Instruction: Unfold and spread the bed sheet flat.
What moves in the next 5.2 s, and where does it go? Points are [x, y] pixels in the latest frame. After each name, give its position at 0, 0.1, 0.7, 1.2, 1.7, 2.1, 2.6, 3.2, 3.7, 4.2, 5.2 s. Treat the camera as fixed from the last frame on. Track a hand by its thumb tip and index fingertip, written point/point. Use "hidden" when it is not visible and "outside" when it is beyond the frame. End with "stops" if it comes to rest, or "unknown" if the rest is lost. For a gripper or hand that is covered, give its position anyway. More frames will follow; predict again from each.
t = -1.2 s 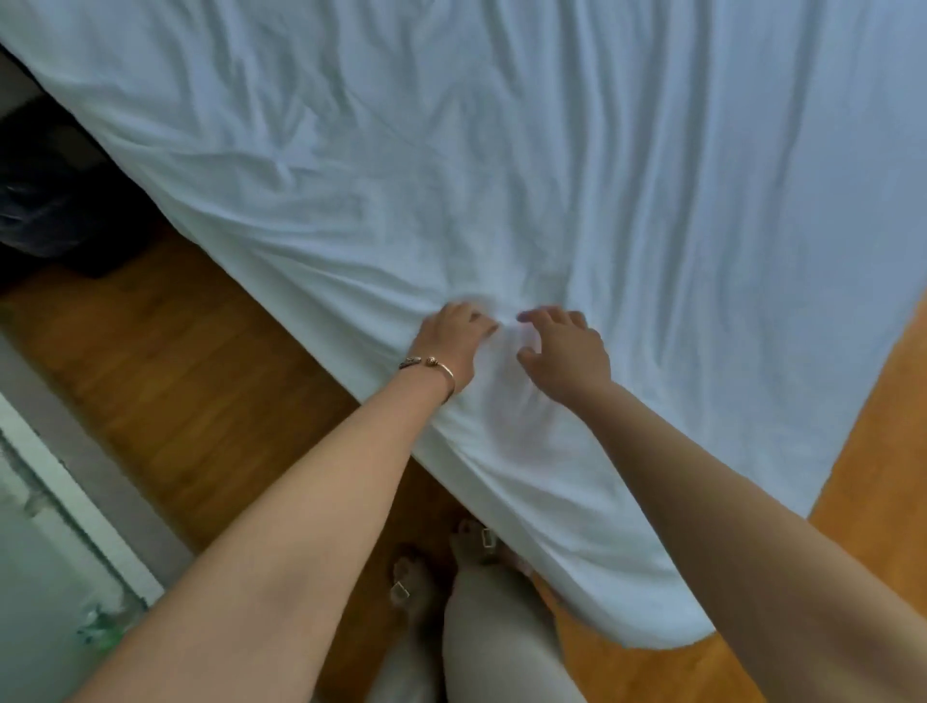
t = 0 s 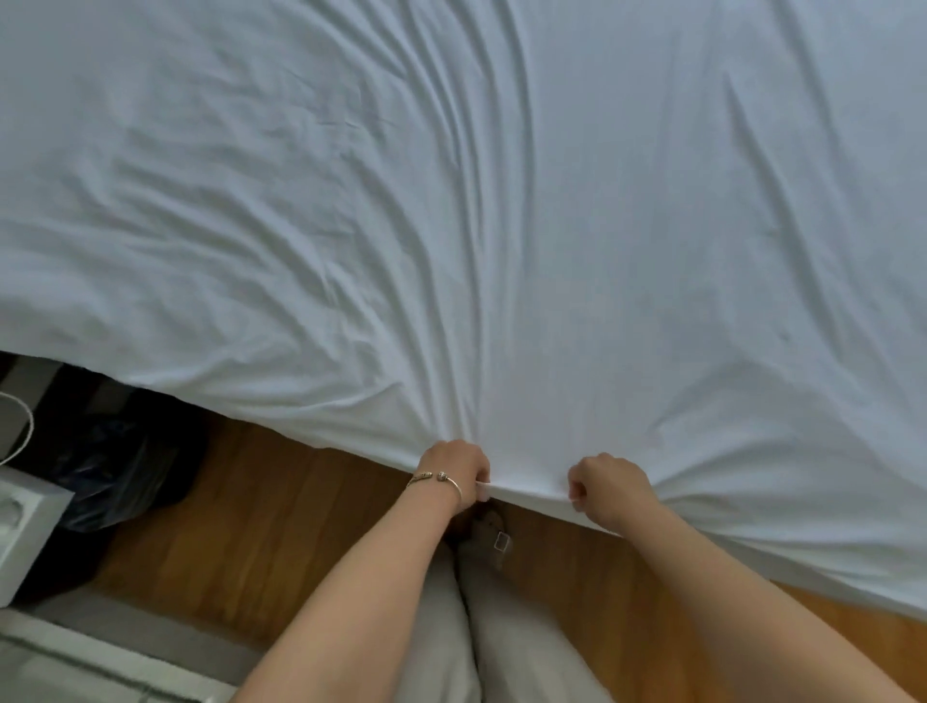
white bed sheet: [478, 239] [485, 234] [327, 203] [258, 202] [120, 146] outside outside outside outside [83, 168] [262, 226]
left hand: [479, 486]/[481, 477] [480, 501]/[481, 489] [188, 436]/[200, 418] [146, 420]/[145, 401] [27, 287]/[41, 259] outside outside outside outside [99, 250]/[104, 224] [282, 279]/[286, 247]
right hand: [587, 493]/[578, 499] [589, 509]/[577, 513] [333, 416]/[329, 398] [263, 398]/[293, 402] [60, 300]/[68, 262] outside outside outside outside [104, 259]/[118, 228] [318, 260]/[332, 232]

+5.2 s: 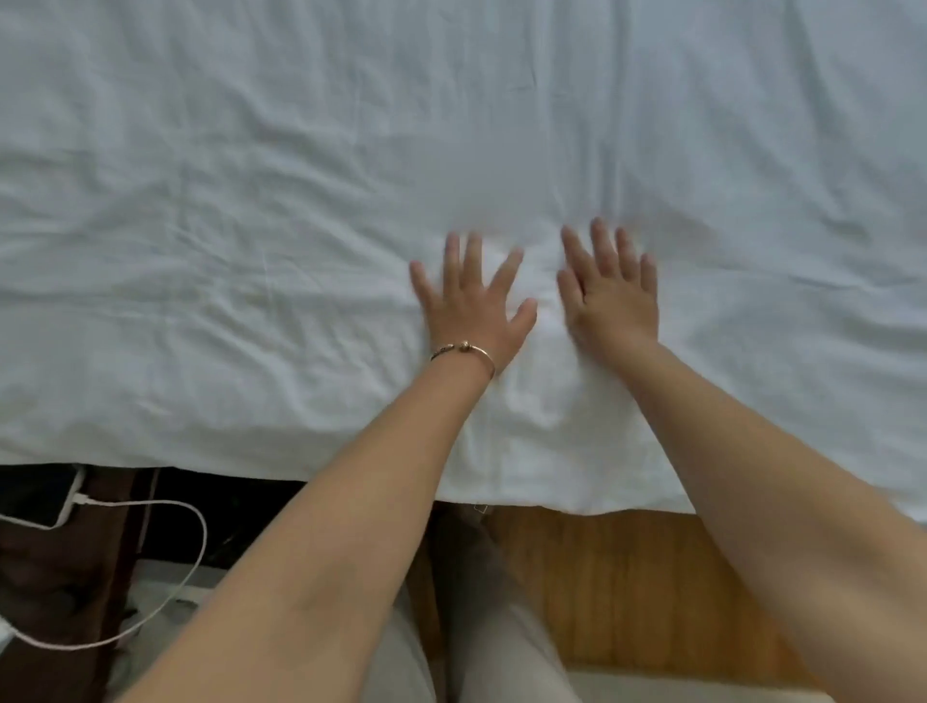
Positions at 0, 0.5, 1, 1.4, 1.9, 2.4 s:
white bed sheet: [478, 232] [586, 243] [839, 297] outside [844, 289] [632, 294]
left hand: [533, 304]/[515, 255] [615, 322]/[614, 304] outside/[911, 354] outside [740, 542]/[732, 466] [633, 354]/[585, 295]
right hand: [569, 269]/[573, 226] [677, 261]/[680, 226] outside outside outside [644, 342]/[660, 293]

